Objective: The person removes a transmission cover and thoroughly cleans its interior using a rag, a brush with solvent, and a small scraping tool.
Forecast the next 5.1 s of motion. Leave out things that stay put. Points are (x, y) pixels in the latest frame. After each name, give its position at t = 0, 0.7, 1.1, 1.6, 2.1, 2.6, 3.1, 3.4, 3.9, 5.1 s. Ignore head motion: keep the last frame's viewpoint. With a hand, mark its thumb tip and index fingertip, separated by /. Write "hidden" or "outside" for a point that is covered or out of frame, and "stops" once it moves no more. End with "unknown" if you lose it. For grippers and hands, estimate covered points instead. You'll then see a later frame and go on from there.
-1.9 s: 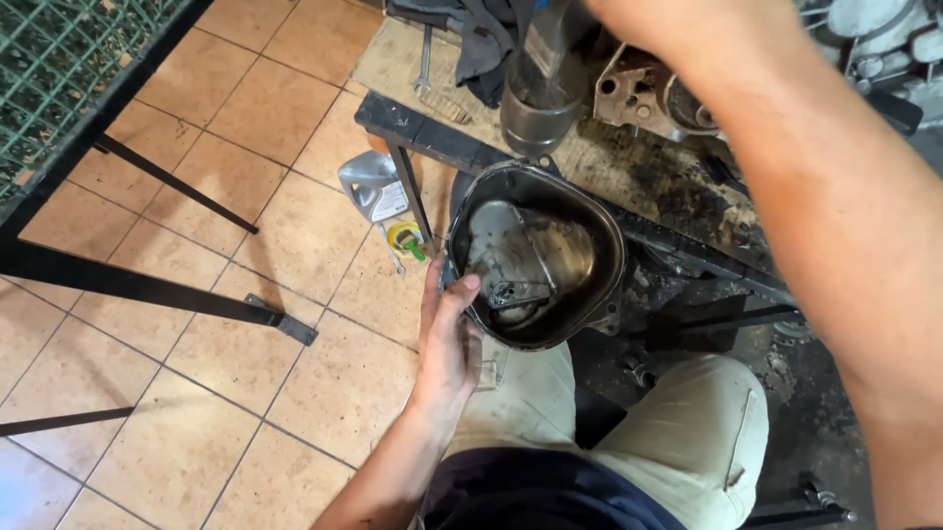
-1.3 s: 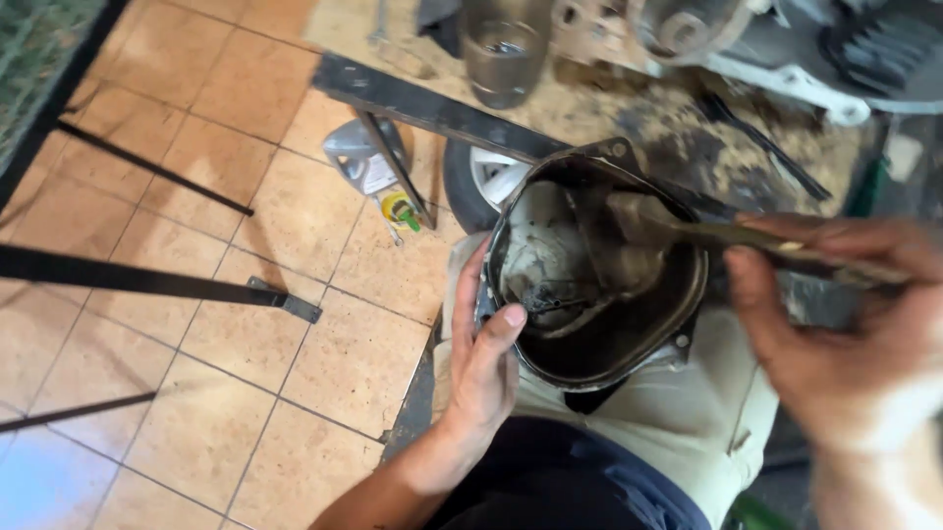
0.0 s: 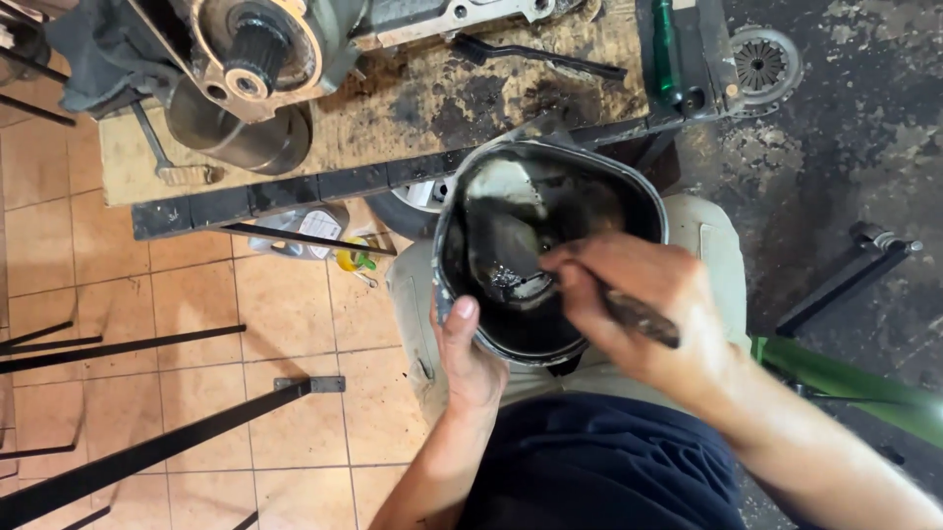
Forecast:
metal transmission cover: (550, 246) (525, 229) (529, 214) (513, 210) (494, 196) (483, 200) (494, 209) (499, 214) (491, 219) (513, 218)
paintbrush with red-tipped handle: (578, 280) (582, 229) (536, 274) (524, 282) (529, 264) (514, 282) (503, 263) (505, 242) (513, 278) (570, 316)
left hand: (471, 302)/(467, 251) (453, 288)/(444, 233) (452, 282)/(458, 233) (436, 285)/(434, 239) (413, 268)/(398, 210) (392, 271)/(413, 213) (418, 288)/(402, 208) (433, 291)/(411, 217) (412, 289)/(393, 221) (455, 300)/(413, 233)
right hand: (566, 274)/(548, 272) (554, 229)/(556, 250) (511, 265)/(515, 277) (511, 287)/(502, 286) (493, 260)/(504, 272) (484, 287)/(510, 305) (474, 259)/(510, 276) (473, 225)/(482, 258) (493, 284)/(515, 297) (555, 330)/(537, 319)

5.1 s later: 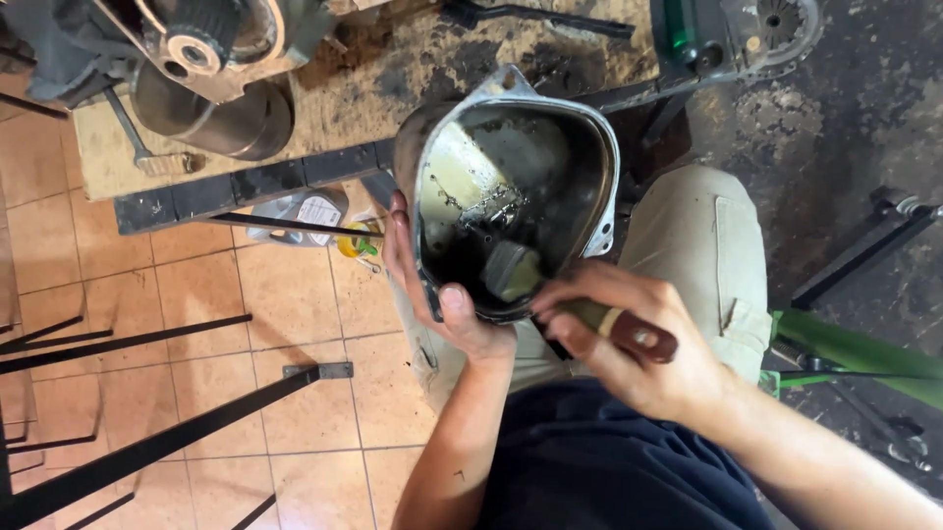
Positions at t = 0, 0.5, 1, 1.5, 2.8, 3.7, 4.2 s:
metal transmission cover: (508, 199) (510, 199) (509, 201) (510, 197) (531, 205) (565, 214) (560, 223)
paintbrush with red-tipped handle: (575, 305) (596, 284) (614, 273) (601, 248) (630, 262) (600, 270) (635, 257)
left hand: (449, 292)/(401, 220) (448, 296)/(399, 222) (446, 296)/(399, 219) (452, 284)/(408, 215) (462, 282)/(431, 210) (486, 287)/(468, 210) (472, 287)/(463, 210)
right hand: (558, 321)/(538, 309) (577, 296)/(562, 283) (593, 281)/(587, 271) (581, 270)/(578, 259) (607, 266)/(602, 263) (572, 262)/(568, 276) (612, 255)/(604, 263)

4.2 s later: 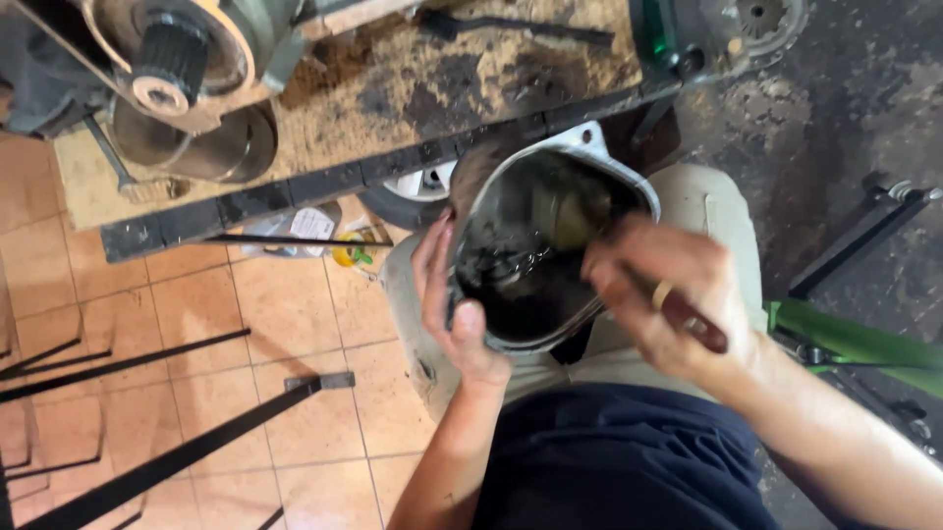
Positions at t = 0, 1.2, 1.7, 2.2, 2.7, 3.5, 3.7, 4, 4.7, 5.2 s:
metal transmission cover: (548, 238) (542, 234) (526, 223) (527, 226) (520, 218) (508, 210) (496, 212) (505, 211) (488, 218) (515, 217)
paintbrush with red-tipped handle: (625, 272) (602, 286) (573, 307) (584, 302) (575, 312) (562, 286) (570, 301) (552, 319) (559, 296) (572, 283)
left hand: (462, 308)/(450, 228) (461, 312)/(442, 230) (444, 312)/(421, 225) (449, 312)/(423, 231) (439, 309)/(410, 228) (444, 305)/(409, 228) (430, 310)/(395, 229) (443, 307)/(405, 231) (416, 323)/(382, 238) (423, 305)/(418, 218)
right hand: (601, 272)/(594, 279) (576, 286)/(565, 292) (564, 327)/(567, 332) (566, 294)/(558, 319) (556, 314)/(554, 329) (579, 273)/(569, 295) (556, 298)/(549, 314) (526, 315)/(528, 342) (557, 282)/(550, 307) (546, 283)/(549, 287)

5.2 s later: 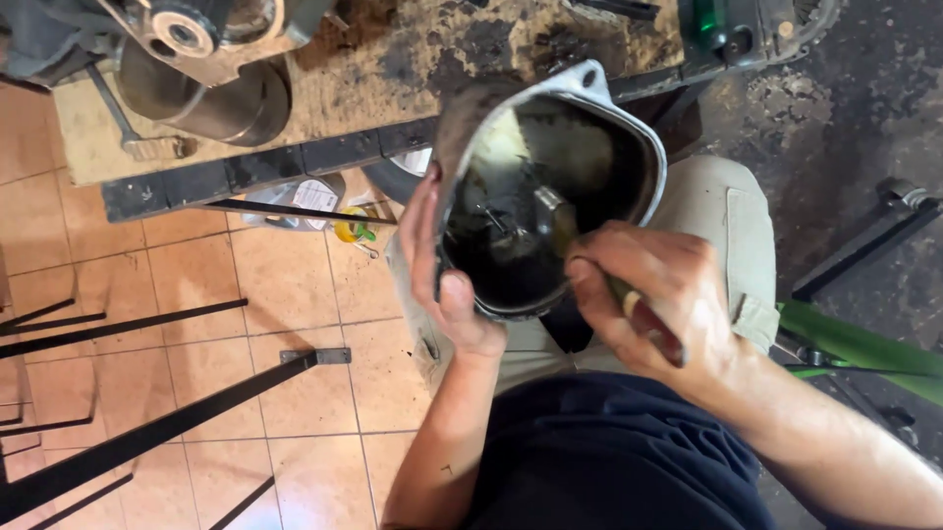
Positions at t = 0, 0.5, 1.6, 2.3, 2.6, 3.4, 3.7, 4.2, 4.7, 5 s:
metal transmission cover: (545, 196) (553, 211) (551, 217) (563, 224) (550, 225) (570, 240) (571, 235) (557, 227) (556, 217) (561, 217)
paintbrush with red-tipped handle: (601, 268) (606, 243) (638, 263) (588, 267) (603, 248) (570, 293) (567, 273) (616, 275) (557, 325) (590, 308)
left hand: (445, 281)/(441, 192) (427, 248)/(464, 197) (431, 240)/(467, 196) (454, 252)/(473, 214) (434, 257)/(465, 208) (449, 286)/(474, 212) (436, 276)/(473, 205) (417, 257)/(465, 213) (410, 236)/(462, 235) (412, 239)/(496, 235)
right hand: (574, 266)/(575, 271) (586, 244)/(579, 253) (621, 258)/(627, 273) (568, 267)/(576, 284) (589, 262)/(597, 273) (542, 291)/(551, 305) (545, 285)/(545, 292) (601, 288)/(580, 286) (545, 336)/(565, 367) (566, 317)/(567, 334)

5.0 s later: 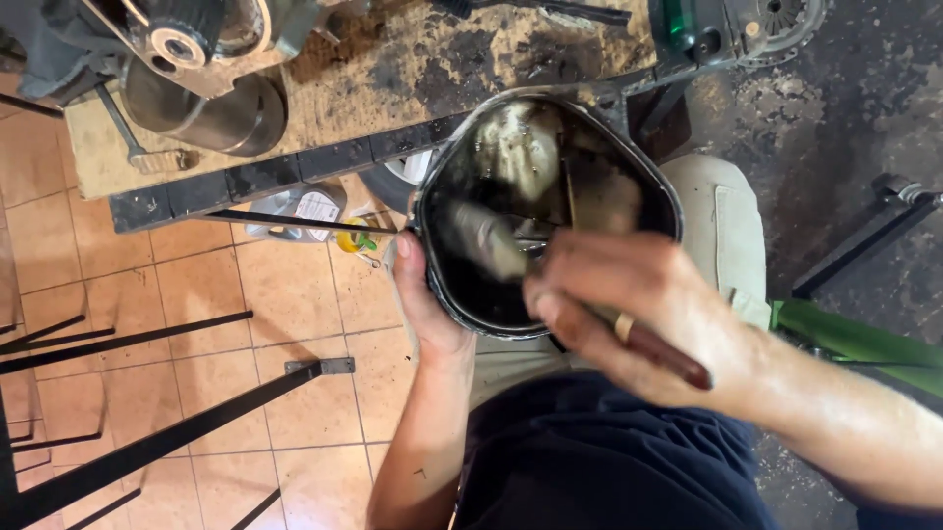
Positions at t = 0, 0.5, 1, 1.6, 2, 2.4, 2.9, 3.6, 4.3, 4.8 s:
metal transmission cover: (545, 213) (550, 218) (539, 213) (521, 211) (514, 209) (486, 201) (507, 198) (497, 202) (488, 205) (485, 207)
paintbrush with red-tipped handle: (567, 294) (579, 272) (538, 275) (522, 261) (507, 296) (500, 300) (515, 259) (504, 269) (547, 233) (524, 241)
left hand: (402, 238)/(483, 233) (414, 270)/(447, 188) (421, 296)/(435, 202) (408, 308)/(413, 212) (395, 307)/(399, 219) (363, 298)/(374, 204) (389, 293)/(405, 204) (381, 295)/(394, 206) stops
right hand: (543, 303)/(548, 321) (546, 262)/(569, 315) (523, 301)/(547, 335) (484, 266)/(496, 320) (480, 321)/(503, 348) (497, 312)/(513, 344) (481, 252)/(502, 279) (478, 263)/(492, 299) (515, 232)/(536, 260) (497, 217)/(501, 238)

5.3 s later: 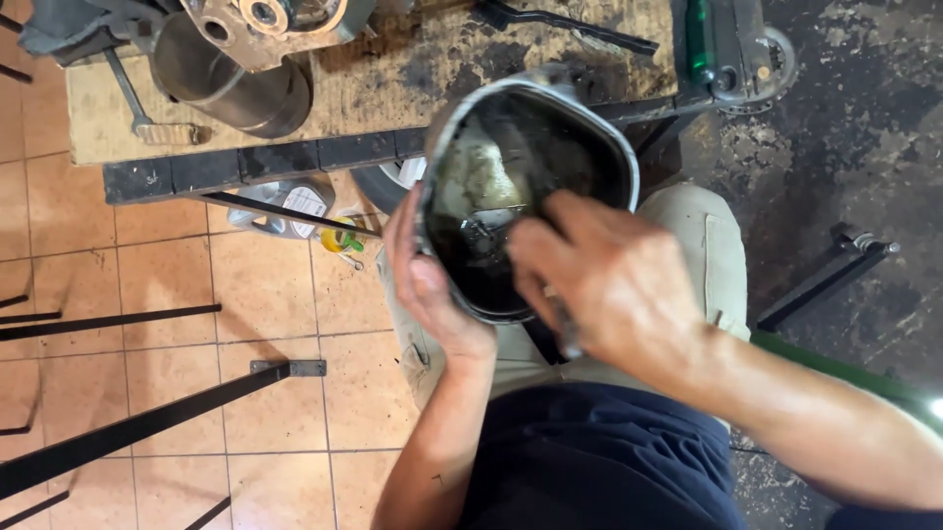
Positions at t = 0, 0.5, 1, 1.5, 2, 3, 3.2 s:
metal transmission cover: (526, 196) (508, 200) (508, 206) (523, 205) (515, 205) (478, 199) (483, 201)
paintbrush with red-tipped handle: (542, 265) (568, 262) (586, 265) (588, 253) (556, 211) (603, 171) (567, 233)
left hand: (415, 271)/(417, 195) (400, 270)/(404, 198) (414, 278)/(412, 204) (433, 278)/(429, 206) (434, 285)/(431, 203) (394, 278)/(389, 205) (401, 273)/(395, 206)
right hand: (547, 269)/(538, 267) (548, 272)/(549, 272) (592, 258)/(572, 280) (558, 239)/(584, 289) (525, 198)/(559, 261) (564, 162)/(592, 218) (525, 232)/(550, 290)

